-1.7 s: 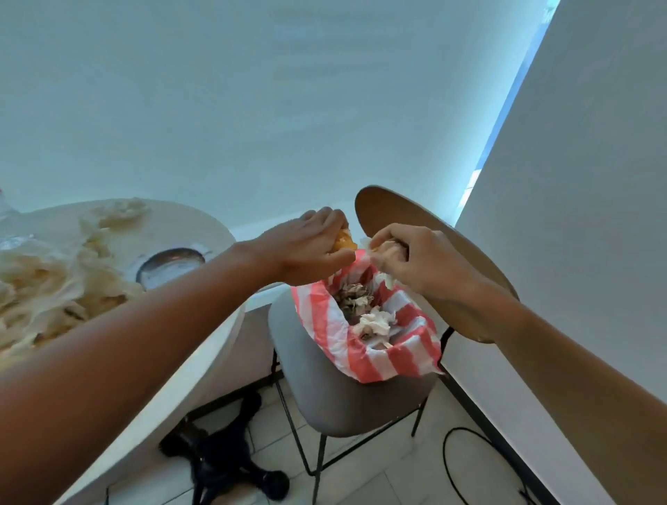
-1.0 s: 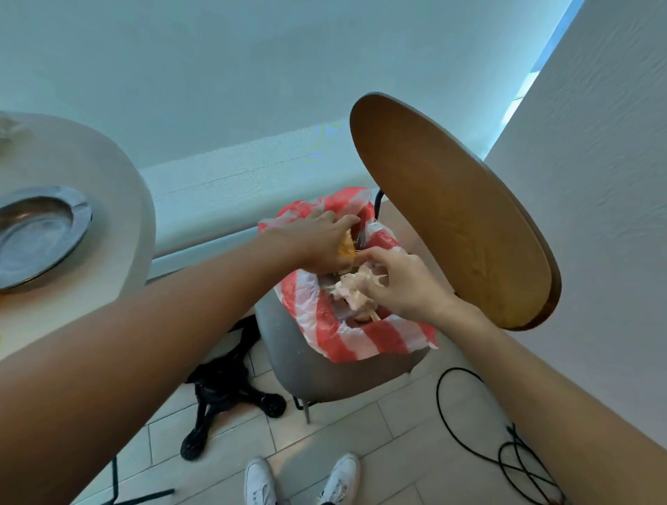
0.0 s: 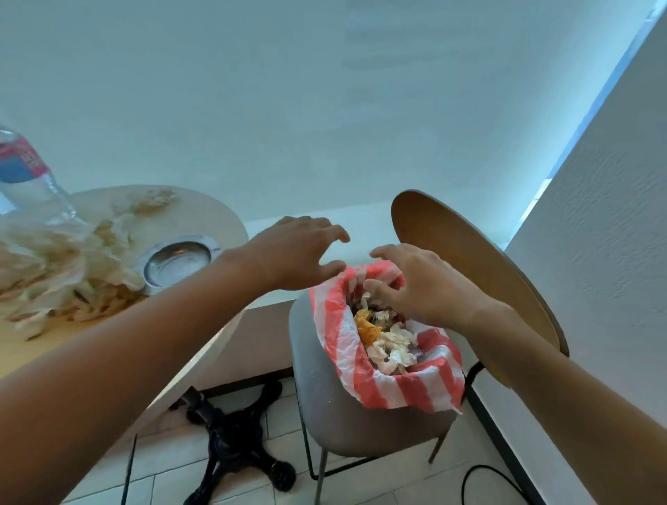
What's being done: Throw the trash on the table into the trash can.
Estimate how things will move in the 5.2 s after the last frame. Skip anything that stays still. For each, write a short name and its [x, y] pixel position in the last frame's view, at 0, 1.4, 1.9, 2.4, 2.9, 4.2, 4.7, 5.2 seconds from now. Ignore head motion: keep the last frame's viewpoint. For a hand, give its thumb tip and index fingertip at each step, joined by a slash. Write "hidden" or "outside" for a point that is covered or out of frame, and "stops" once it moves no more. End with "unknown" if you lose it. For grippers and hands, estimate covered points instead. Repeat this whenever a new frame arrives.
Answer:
crumpled stained tissue: hidden outside outside outside [5, 266] [62, 235] [328, 249] [387, 294]
large white napkin: [63, 260] [63, 260] [59, 279] [50, 245] [55, 234] [143, 247] [377, 274] [409, 309]
left hand: [347, 263]/[349, 236] outside outside outside outside/[13, 251] [59, 229]/[91, 231] [326, 249]/[349, 236] [383, 287]/[393, 283]
right hand: [362, 282]/[367, 249] outside/[24, 224] [38, 294]/[49, 267] [38, 238]/[32, 234] [36, 207]/[13, 227] [98, 215]/[102, 224] [379, 245]/[360, 257] [415, 292]/[406, 301]

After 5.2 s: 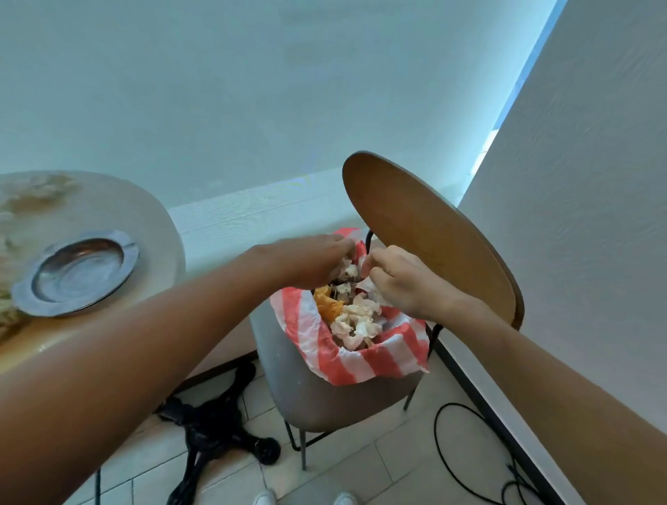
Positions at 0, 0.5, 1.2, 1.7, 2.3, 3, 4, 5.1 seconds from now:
crumpled stained tissue: [345, 269] [330, 286] stops
large white napkin: [369, 281] [348, 320] stops
crumpled white tissue: outside outside outside outside outside outside outside [52, 205]
brown-soaked tissue wad: outside outside outside outside outside outside [22, 233] [176, 214]
left hand: [339, 262]/[349, 256] [336, 256]/[347, 246] [279, 219]/[290, 195] [80, 244]/[94, 204] outside outside outside [46, 210]/[80, 182]
right hand: [373, 264]/[364, 274] [358, 277]/[357, 264] [309, 231]/[313, 202] [135, 245]/[147, 201] outside outside outside [72, 216]/[78, 207]

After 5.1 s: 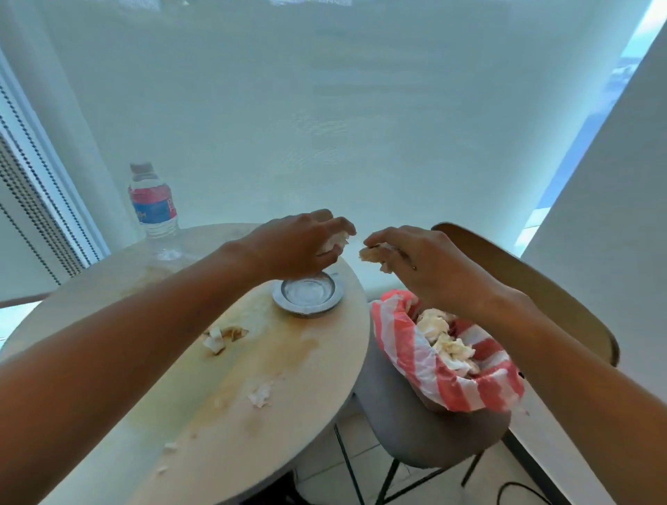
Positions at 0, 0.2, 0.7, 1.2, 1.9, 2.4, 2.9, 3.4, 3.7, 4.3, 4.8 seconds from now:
crumpled white tissue: [336, 243] [383, 252] [455, 291] [437, 326] [427, 312] stops
brown-soaked tissue wad: [375, 255] [426, 264] [489, 303] [464, 344] [453, 340] stops
bunch of soggy tissue scraps: hidden hidden hidden hidden hidden [173, 320] [173, 320] [173, 320] [173, 320] [141, 333] [173, 308]
small stained tissue scraps: [221, 337] [221, 337] [221, 337] [221, 337] [221, 337] [221, 337] [221, 337] [221, 337] [221, 337] [192, 328] [219, 325]
left hand: [343, 245]/[356, 230] [396, 254]/[408, 241] [473, 288]/[481, 277] [458, 301]/[467, 290] [452, 282]/[455, 271] [415, 270]/[408, 248] [304, 285]/[297, 256] [173, 317]/[174, 285] [159, 326]/[161, 294] [148, 341]/[157, 321] [172, 311]/[190, 283]
right hand: [382, 247]/[370, 244] [438, 257]/[424, 253] [506, 303]/[492, 293] [486, 325]/[469, 313] [481, 302]/[469, 284] [444, 283]/[431, 258] [347, 290]/[336, 258] [251, 315]/[247, 278] [227, 337]/[218, 300] [194, 330]/[175, 313] [208, 314]/[209, 316]

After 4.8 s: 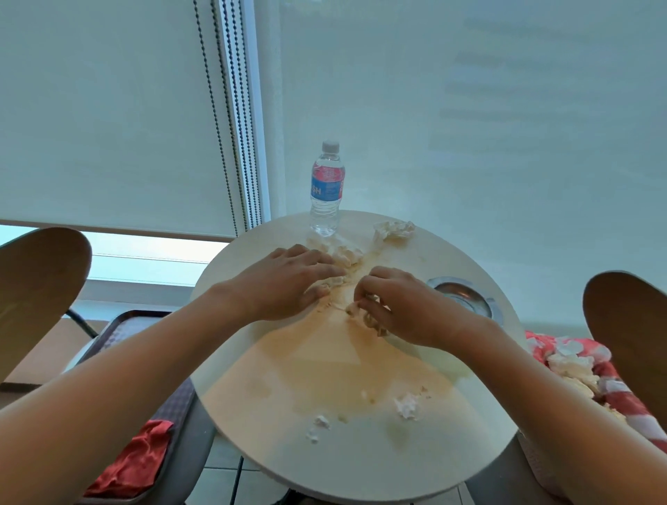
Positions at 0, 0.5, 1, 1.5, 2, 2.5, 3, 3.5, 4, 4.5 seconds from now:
bunch of soggy tissue scraps: [327, 284] [335, 283] [344, 245] [360, 263] [400, 233] [534, 290] [622, 365] [590, 405] stops
small stained tissue scraps: [364, 314] [374, 319] [385, 280] [398, 282] [435, 275] [564, 322] [666, 404] [606, 427] stops
left hand: [328, 287]/[345, 266] [338, 282]/[343, 280] [343, 234]/[347, 229] [362, 266]/[370, 259] [399, 233]/[415, 224] [530, 285]/[549, 285] [640, 374]/[651, 367] [634, 403]/[636, 373] [640, 362]/[631, 340] [588, 320]/[574, 294]
right hand: [361, 302]/[360, 304] [377, 315]/[366, 316] [391, 277]/[384, 280] [404, 277]/[396, 281] [444, 273]/[435, 273] [598, 330]/[584, 327] outside outside/[651, 407] outside/[665, 368] [638, 344]/[612, 310]

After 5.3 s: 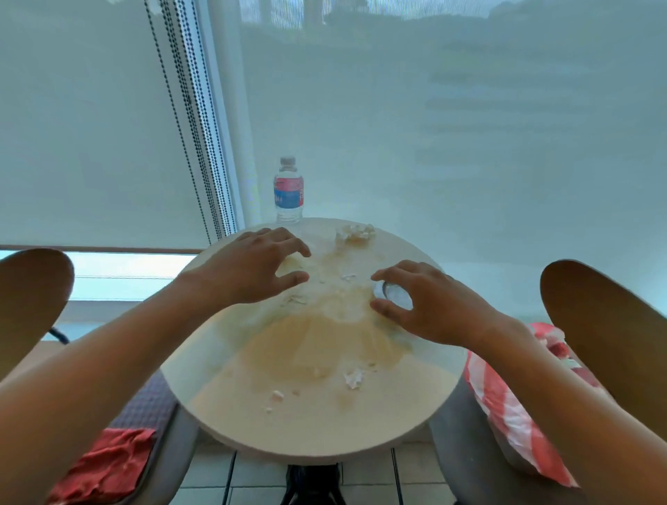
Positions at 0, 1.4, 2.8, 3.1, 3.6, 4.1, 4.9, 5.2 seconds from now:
small wet tissue piece: hidden [277, 244] [592, 323] [619, 364] [624, 388] [624, 388] hidden hidden
ragged white tissue wad: [355, 232] [344, 239] [594, 339] [603, 380] [575, 417] [575, 417] [575, 417] hidden
left hand: [308, 276]/[307, 256] [278, 252]/[290, 250] [559, 315]/[570, 323] [584, 355]/[587, 358] [589, 377]/[591, 366] [588, 337]/[582, 322] [414, 258]/[410, 238] [328, 250]/[328, 227]
right hand: [371, 300]/[371, 277] [344, 236]/[336, 236] [612, 349]/[607, 329] [620, 388]/[612, 366] [609, 402]/[599, 366] [615, 354]/[603, 329] [455, 273]/[446, 242] [358, 269]/[356, 238]

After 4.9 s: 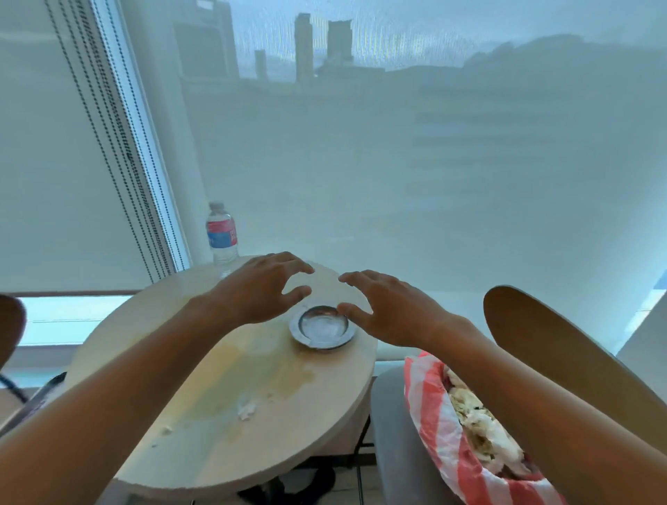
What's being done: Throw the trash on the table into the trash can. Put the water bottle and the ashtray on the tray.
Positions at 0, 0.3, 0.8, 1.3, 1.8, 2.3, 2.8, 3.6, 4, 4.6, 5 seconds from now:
water bottle with pink and blue label: [222, 236] [222, 236] [222, 236] [222, 236] [223, 236] [214, 228] [153, 233] outside outside outside [8, 405]
left hand: [309, 290]/[311, 271] [229, 286]/[235, 265] [181, 272]/[187, 247] [223, 228]/[205, 212] [223, 235]/[213, 226] [212, 228]/[202, 217] [143, 233]/[134, 216] outside outside outside [1, 410]/outside
right hand: [340, 302]/[340, 274] [252, 302]/[258, 274] [209, 287]/[226, 262] [212, 263]/[250, 250] [214, 275]/[232, 258] [206, 268]/[224, 245] [142, 284]/[166, 249] outside outside outside [7, 436]/[19, 412]

